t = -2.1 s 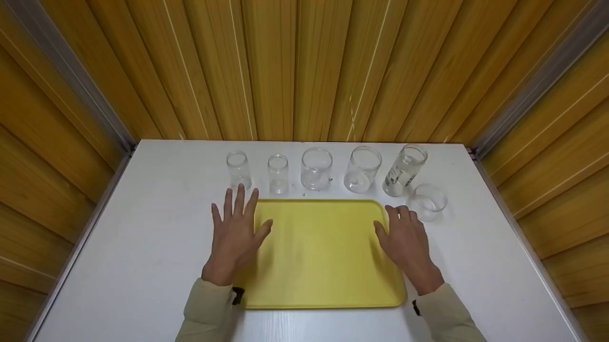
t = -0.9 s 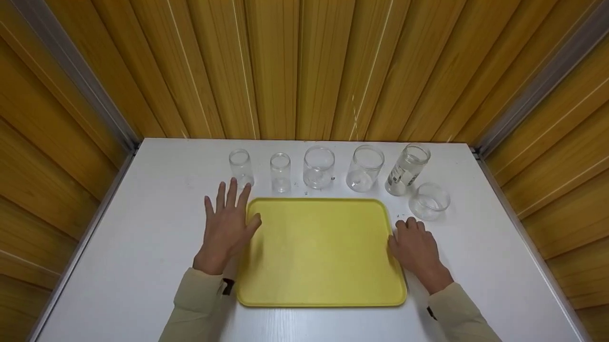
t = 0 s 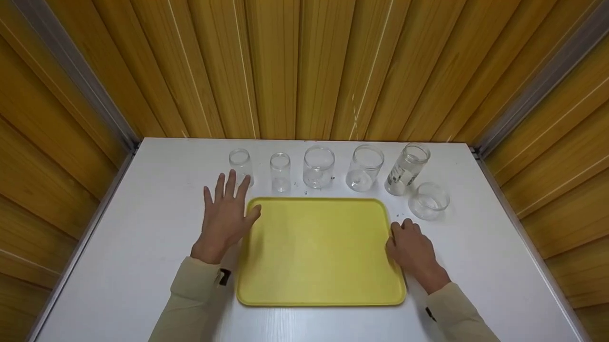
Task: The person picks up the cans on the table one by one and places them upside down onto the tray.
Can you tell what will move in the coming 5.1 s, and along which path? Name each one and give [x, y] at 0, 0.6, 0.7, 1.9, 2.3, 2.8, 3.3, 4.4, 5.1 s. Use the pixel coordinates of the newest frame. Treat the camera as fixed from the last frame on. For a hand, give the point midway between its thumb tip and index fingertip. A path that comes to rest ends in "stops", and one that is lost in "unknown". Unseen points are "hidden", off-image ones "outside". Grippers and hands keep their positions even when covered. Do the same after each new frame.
left hand: [258, 194] [258, 184] [258, 181] [252, 169] [254, 167] [250, 164] [248, 161] stops

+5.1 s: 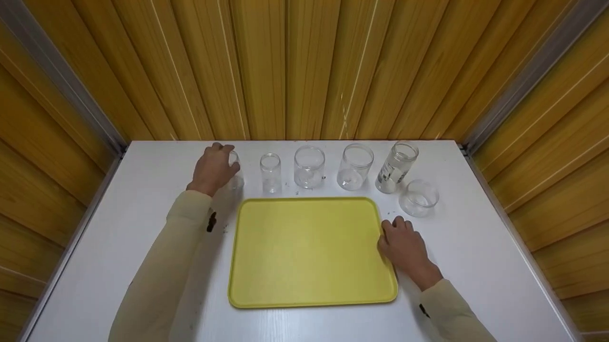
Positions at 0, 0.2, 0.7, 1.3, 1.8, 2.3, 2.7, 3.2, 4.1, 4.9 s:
slim clear jar: [233, 170] [233, 170] [231, 171] [229, 169] [226, 169] [226, 169] [227, 173] [230, 175] [241, 176] [254, 177]
left hand: [239, 158] [241, 158] [238, 160] [228, 157] [219, 156] [214, 159] [213, 163] [212, 167] [222, 171] [234, 172]

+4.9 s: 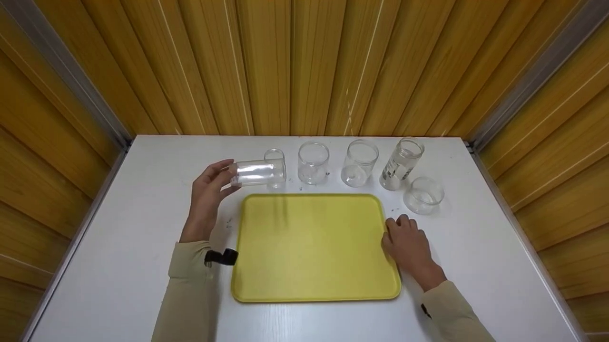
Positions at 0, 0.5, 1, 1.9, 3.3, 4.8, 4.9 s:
slim clear jar: [258, 172] [265, 175] [270, 176] [282, 178] [294, 183] [300, 189] [300, 189]
left hand: [238, 167] [244, 170] [249, 171] [260, 173] [272, 178] [278, 182] [278, 183]
right hand: [393, 234] [394, 235] [394, 234] [393, 234] [346, 203] [330, 189] [330, 190]

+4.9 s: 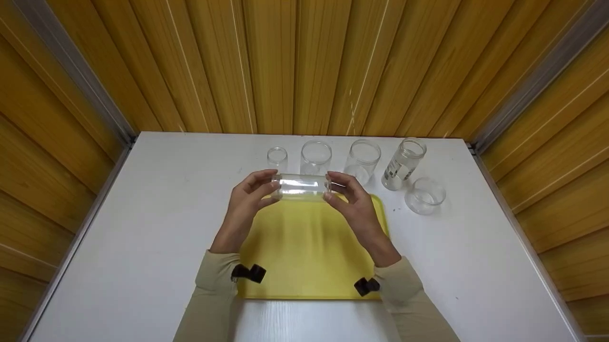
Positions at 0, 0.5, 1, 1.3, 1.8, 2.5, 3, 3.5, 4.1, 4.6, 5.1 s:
slim clear jar: [303, 187] [302, 188] [303, 189] [302, 189] [304, 189] [312, 190] [318, 192] [324, 193] [333, 195] [341, 196] [347, 197]
left hand: [281, 181] [281, 182] [281, 181] [281, 181] [277, 181] [265, 185] [256, 190] [249, 199] [244, 207] [246, 210] [246, 212]
right hand: [332, 189] [331, 191] [331, 191] [330, 191] [332, 191] [341, 191] [347, 192] [350, 191] [352, 191] [356, 192] [360, 190]

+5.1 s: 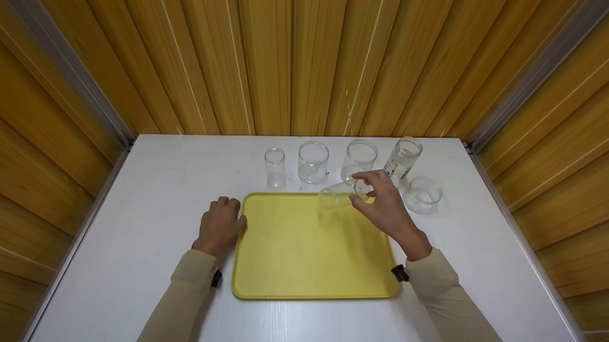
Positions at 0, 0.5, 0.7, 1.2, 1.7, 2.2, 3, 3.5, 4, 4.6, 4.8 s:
slim clear jar: [344, 197] [353, 197] [356, 198] [362, 202] [365, 202] stops
right hand: [357, 190] [363, 189] [365, 189] [369, 191] [371, 193] [372, 196] [370, 197] [369, 196] [370, 195] [375, 190] [377, 188]

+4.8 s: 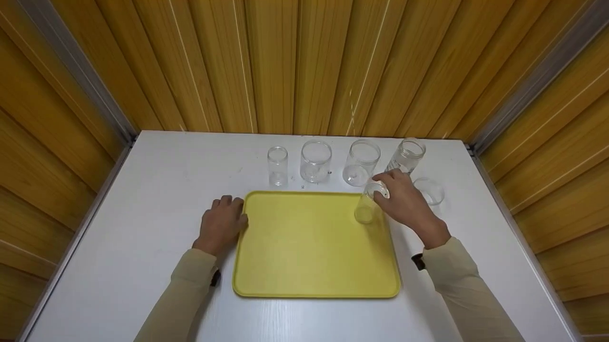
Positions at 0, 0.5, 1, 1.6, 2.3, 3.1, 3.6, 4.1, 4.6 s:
right hand: [380, 189] [386, 187] [391, 186] [397, 184] [410, 184] [421, 184] stops

